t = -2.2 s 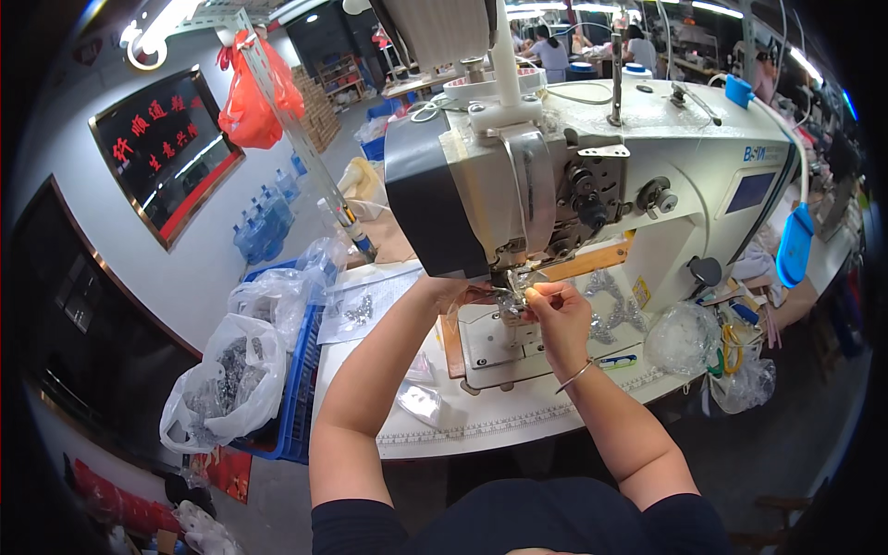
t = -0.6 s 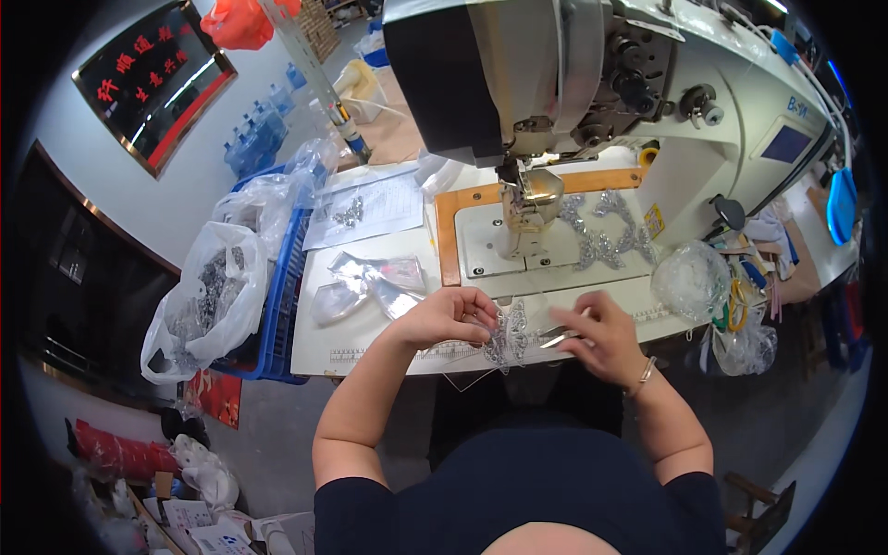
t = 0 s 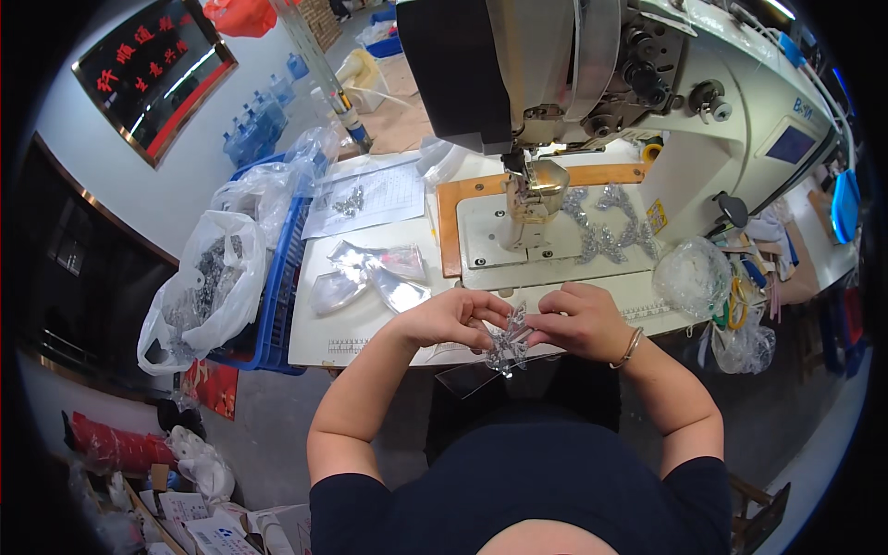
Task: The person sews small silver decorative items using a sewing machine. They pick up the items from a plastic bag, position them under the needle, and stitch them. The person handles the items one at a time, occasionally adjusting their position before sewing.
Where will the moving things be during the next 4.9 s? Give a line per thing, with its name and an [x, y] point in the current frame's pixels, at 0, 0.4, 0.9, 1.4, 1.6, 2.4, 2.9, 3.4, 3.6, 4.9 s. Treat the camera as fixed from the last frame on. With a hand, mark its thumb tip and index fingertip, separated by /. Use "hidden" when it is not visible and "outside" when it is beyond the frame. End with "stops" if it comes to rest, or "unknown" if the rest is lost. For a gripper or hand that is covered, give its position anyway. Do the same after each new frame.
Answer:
silver rhinestone ornament sewn on clear strap: [508, 344] [508, 323] [538, 329] [549, 318] [549, 320] [537, 324] [533, 326] [533, 327] [532, 327] [497, 319]
green and blue thread snips: [527, 332] [590, 290] [557, 297] [554, 281] [556, 282] [549, 310] [540, 311] [544, 314] [540, 316] [612, 289]
left hand: [487, 345]/[511, 313] [488, 335]/[502, 293] [522, 340]/[526, 301] [533, 335]/[537, 331] [530, 330]/[533, 334] [512, 319]/[524, 319] [511, 322]/[522, 319] [508, 323]/[520, 321] [507, 324]/[520, 323] [460, 339]/[450, 312]
right hand: [535, 346]/[534, 323] [569, 306]/[568, 282] [564, 283]/[544, 279] [567, 282]/[553, 276] [569, 282]/[553, 276] [568, 319]/[560, 303] [555, 318]/[551, 304] [561, 323]/[555, 307] [559, 323]/[552, 309] [530, 321]/[537, 314]

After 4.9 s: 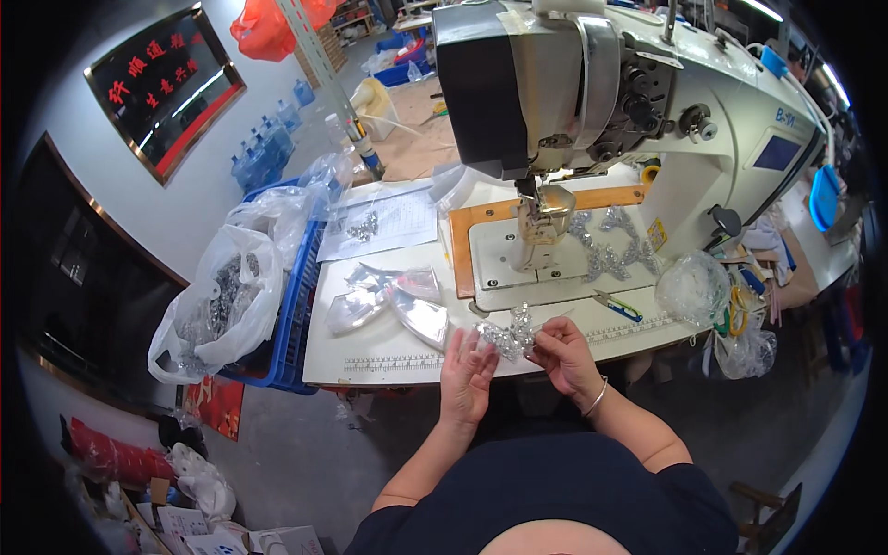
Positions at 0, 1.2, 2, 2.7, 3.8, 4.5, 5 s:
silver rhinestone ornament sewn on clear strap: [509, 336] [534, 355] [531, 341] [535, 347] [529, 339] stops
left hand: [475, 355]/[463, 332] [485, 343]/[464, 308] [522, 358]/[516, 327] [520, 378]/[534, 381] [510, 348]/[504, 318] [516, 333]/[507, 314] [505, 320]/[509, 312]
right hand: [540, 336]/[547, 329] [559, 334]/[559, 333] [616, 315]/[617, 300] [569, 342]/[546, 325] [555, 337]/[549, 320] [555, 325]/[551, 321] [557, 318]/[553, 318]

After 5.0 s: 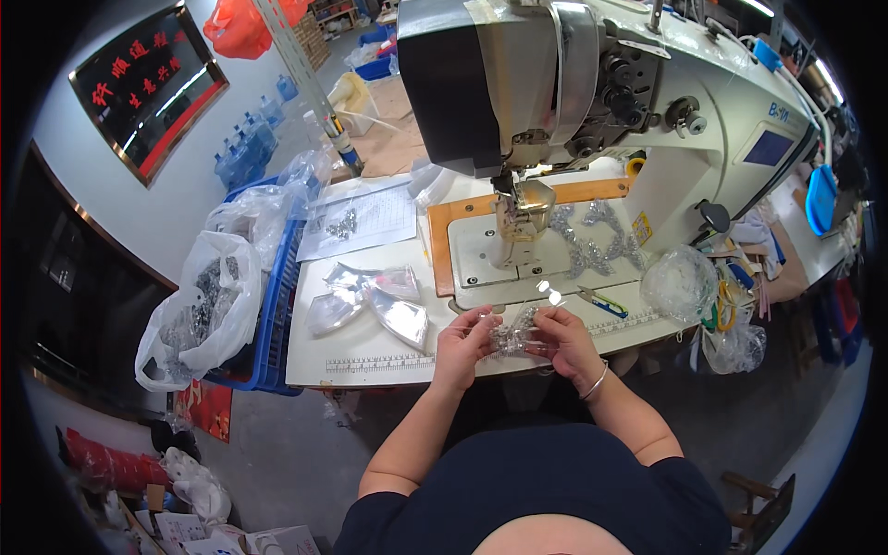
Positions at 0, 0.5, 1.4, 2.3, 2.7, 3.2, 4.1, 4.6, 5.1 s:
silver rhinestone ornament sewn on clear strap: [513, 336] [508, 334] [342, 220] stops
silver rhinestone ornament: [587, 258] [587, 258] [587, 258] [587, 258] [587, 258] [587, 258] [606, 277] [622, 296] [621, 299]
single clear plastic strap: hidden hidden hidden hidden hidden [451, 341] [505, 340] stops
left hand: [486, 318]/[490, 310] [474, 342]/[479, 311] [327, 221]/[324, 218] [371, 308]/[375, 265] [356, 287]/[358, 274] [457, 334]/[449, 329] [570, 372]/[576, 355] [579, 357]/[583, 347] [576, 359]/[571, 356]
right hand: [539, 316]/[536, 316] [542, 315]/[532, 315] [552, 337]/[553, 331] [547, 345]/[547, 338] [549, 347]/[549, 341] [602, 268]/[607, 252] [615, 284]/[621, 276] [625, 300]/[630, 291] [623, 303]/[630, 294]

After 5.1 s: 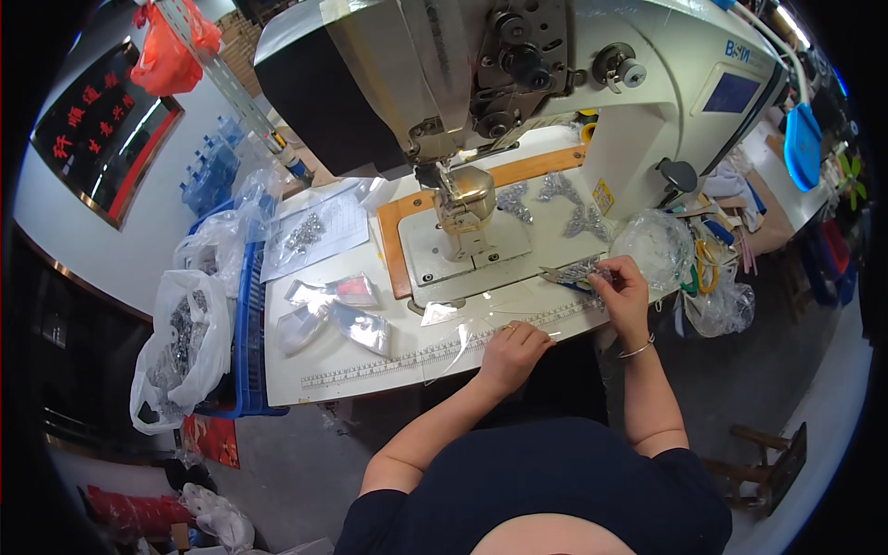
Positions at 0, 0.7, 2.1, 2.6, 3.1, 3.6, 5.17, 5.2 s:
silver rhinestone ornament: [587, 276] [498, 335] [583, 280] [578, 286] [593, 284] [480, 316] [498, 345] [498, 345]
single clear plastic strap: [475, 329] [465, 333] [470, 326] [470, 326] [479, 322] [478, 329] [490, 360] [489, 358]
stack of clear plastic straps: [332, 311] [332, 311] [309, 354] [315, 320] stops
left hand: [549, 343]/[543, 341] [500, 341]/[518, 325] [308, 343]/[305, 333] [288, 353]/[306, 344] [467, 334]/[459, 304] [469, 319]/[465, 300] [450, 339]/[459, 328] [449, 339]/[457, 329]
right hand: [591, 278]/[598, 268] [524, 368]/[512, 359] [592, 281]/[591, 274] [588, 288]/[587, 274] [604, 298]/[604, 276] [492, 313]/[492, 294] [510, 331]/[506, 328] [505, 337]/[501, 334]

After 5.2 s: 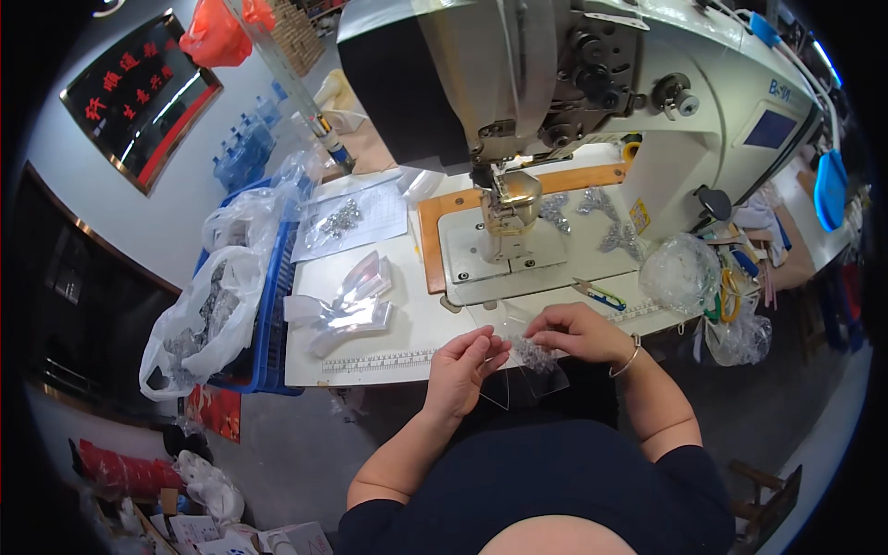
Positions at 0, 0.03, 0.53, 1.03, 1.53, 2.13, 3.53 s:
silver rhinestone ornament: [530, 350] [530, 350] [520, 350] [526, 354] [528, 360] [627, 266] [530, 339]
single clear plastic strap: [518, 364] [517, 362] [512, 361] [514, 362] [515, 364] [526, 334] [525, 340]
left hand: [483, 338]/[492, 329] [482, 338]/[490, 329] [489, 351]/[490, 344] [494, 360]/[497, 357] [492, 367]/[497, 358] [506, 343]/[500, 326] [518, 333]/[512, 318]
right hand: [542, 338]/[537, 334] [536, 342]/[532, 340] [520, 348]/[529, 350] [525, 347]/[534, 347] [532, 345]/[532, 354] [636, 268]/[637, 248] [542, 326]/[545, 311]

